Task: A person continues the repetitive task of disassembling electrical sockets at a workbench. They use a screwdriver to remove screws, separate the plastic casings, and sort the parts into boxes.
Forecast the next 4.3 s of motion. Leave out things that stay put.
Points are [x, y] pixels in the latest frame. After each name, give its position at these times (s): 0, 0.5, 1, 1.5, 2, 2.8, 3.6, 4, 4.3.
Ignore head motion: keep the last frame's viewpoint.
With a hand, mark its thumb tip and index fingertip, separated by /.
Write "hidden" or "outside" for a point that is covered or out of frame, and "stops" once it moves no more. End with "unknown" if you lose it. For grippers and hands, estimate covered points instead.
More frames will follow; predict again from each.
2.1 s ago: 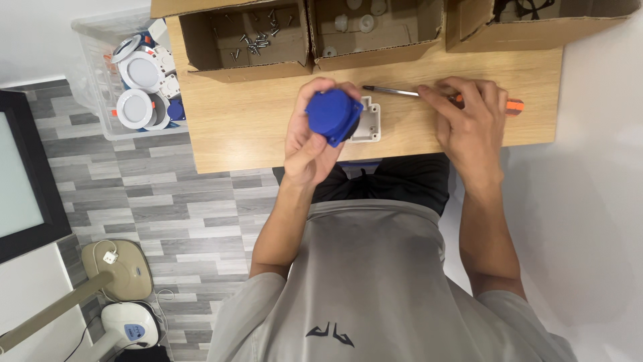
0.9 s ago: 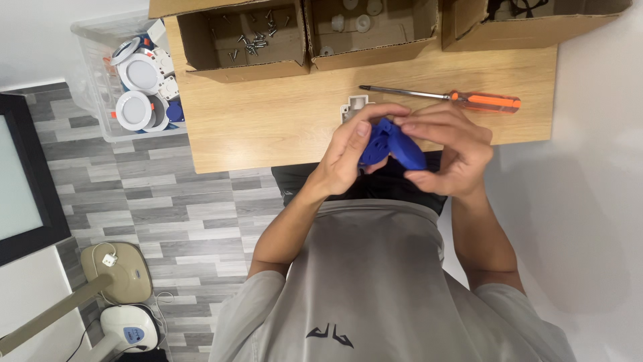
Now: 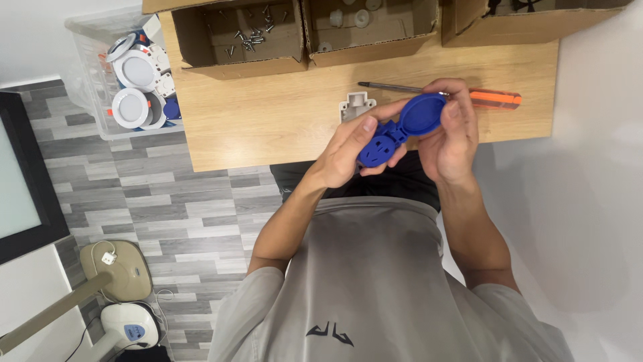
blue socket face with hinged lid: [398, 132] [399, 133] [400, 136] [388, 143] [385, 145] [393, 135] [399, 130] stops
left hand: [370, 120]/[412, 102] [371, 121]/[413, 103] [374, 121]/[417, 108] [372, 114]/[416, 100] [369, 122]/[416, 98] [409, 161]/[402, 92] [398, 151]/[397, 103] [398, 154]/[393, 103] [396, 157]/[385, 95]
right hand: [458, 103]/[435, 94] [461, 107]/[437, 99] [465, 124]/[443, 114] [412, 175]/[426, 122] [376, 171]/[418, 130] [436, 135]/[433, 103] [420, 142]/[430, 116] [428, 134]/[434, 107] [422, 140]/[433, 116]

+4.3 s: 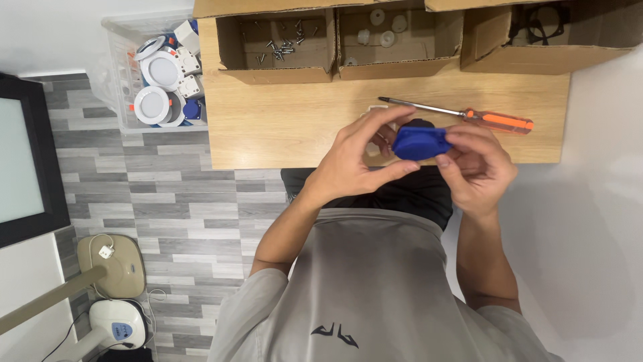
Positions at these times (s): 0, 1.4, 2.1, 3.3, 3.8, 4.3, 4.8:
left hand: [419, 166]/[414, 108] [414, 154]/[420, 132] [411, 152]/[414, 112] outside/[264, 6] unknown
right hand: [440, 154]/[453, 133] [450, 139]/[449, 111] [426, 157]/[439, 134] [365, 151]/[375, 126] [360, 145]/[373, 119] [361, 146]/[382, 112] [371, 159]/[397, 118]

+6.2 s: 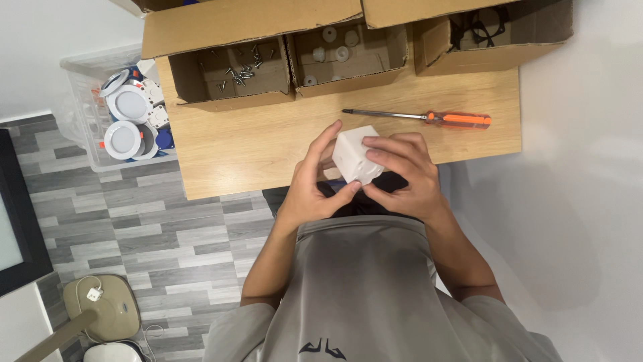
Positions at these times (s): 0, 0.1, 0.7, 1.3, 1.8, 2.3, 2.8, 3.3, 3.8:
white plastic socket casing: [359, 155] [359, 156] [359, 165] [356, 169] [354, 172] [344, 157] [350, 159] [348, 163] [358, 162]
left hand: [361, 187]/[339, 124] [359, 186]/[339, 125] [355, 183]/[362, 163] [360, 200]/[346, 131] [352, 198]/[345, 139] [351, 180]/[342, 150] [344, 177]/[358, 176] [347, 186]/[337, 126] [357, 184]/[355, 159]
right hand: [359, 177]/[367, 152] [358, 181]/[367, 156] [371, 184]/[367, 134] [355, 189]/[369, 149] [357, 195]/[366, 159] [357, 194]/[360, 146] [366, 176]/[363, 133] [359, 190]/[362, 165] [366, 182]/[367, 133]

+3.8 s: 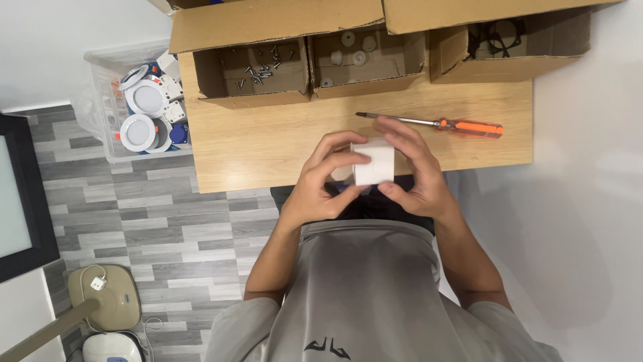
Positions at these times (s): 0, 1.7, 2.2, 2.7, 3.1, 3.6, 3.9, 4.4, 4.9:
assembled white socket with blue lid: hidden hidden hidden hidden hidden hidden [170, 139] [187, 167] [350, 163]
small white threaded cap: hidden hidden hidden hidden hidden hidden hidden [171, 161] [347, 159]
left hand: [370, 184]/[371, 159] [359, 160]/[346, 130] [160, 142]/[142, 131] [200, 103]/[175, 82] [205, 101]/[184, 82] [201, 121]/[184, 107] [165, 142]/[151, 145] [201, 192]/[158, 148] [351, 188]/[345, 144]

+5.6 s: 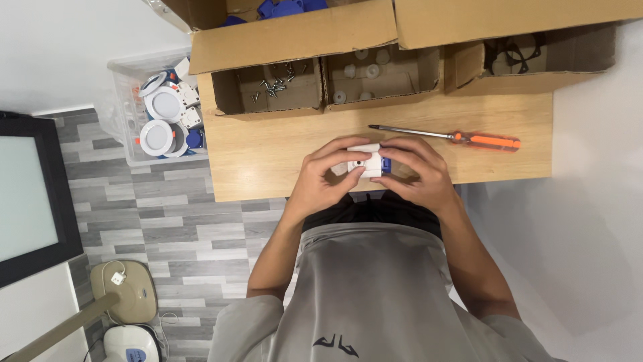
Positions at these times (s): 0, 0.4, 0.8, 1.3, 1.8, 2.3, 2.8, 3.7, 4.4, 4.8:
small white threaded cap: [359, 163] [360, 163] [361, 162] [361, 161] [359, 161] [357, 161] [333, 149] [283, 123] hidden hidden
left hand: [364, 169]/[372, 157] [374, 168]/[367, 158] [357, 171]/[376, 171] [381, 166]/[370, 158] [362, 165]/[374, 168] [386, 165]/[355, 154] [345, 165]/[364, 175] [273, 127]/[288, 113] [295, 111]/[299, 113] [278, 129]/[289, 158]

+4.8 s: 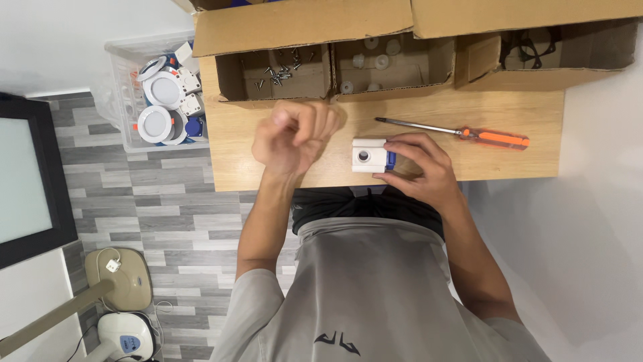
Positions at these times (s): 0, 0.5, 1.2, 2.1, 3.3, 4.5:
assembled white socket with blue lid: [374, 156] [374, 155] [373, 155] [374, 153] [361, 138] [361, 139]
orange-handled screwdriver: [454, 132] [454, 132] [454, 132] [454, 132] [473, 169] [458, 172]
left hand: [287, 116]/[296, 147] [311, 111]/[297, 152] [367, 98]/[357, 116] [387, 172]/[373, 153] [379, 154]/[369, 126] [379, 156]/[371, 127]
right hand: [377, 170]/[386, 146] [378, 170]/[387, 146] [375, 172]/[386, 145] [461, 147]/[485, 133] [533, 179]/[537, 170] [500, 175]/[497, 170]

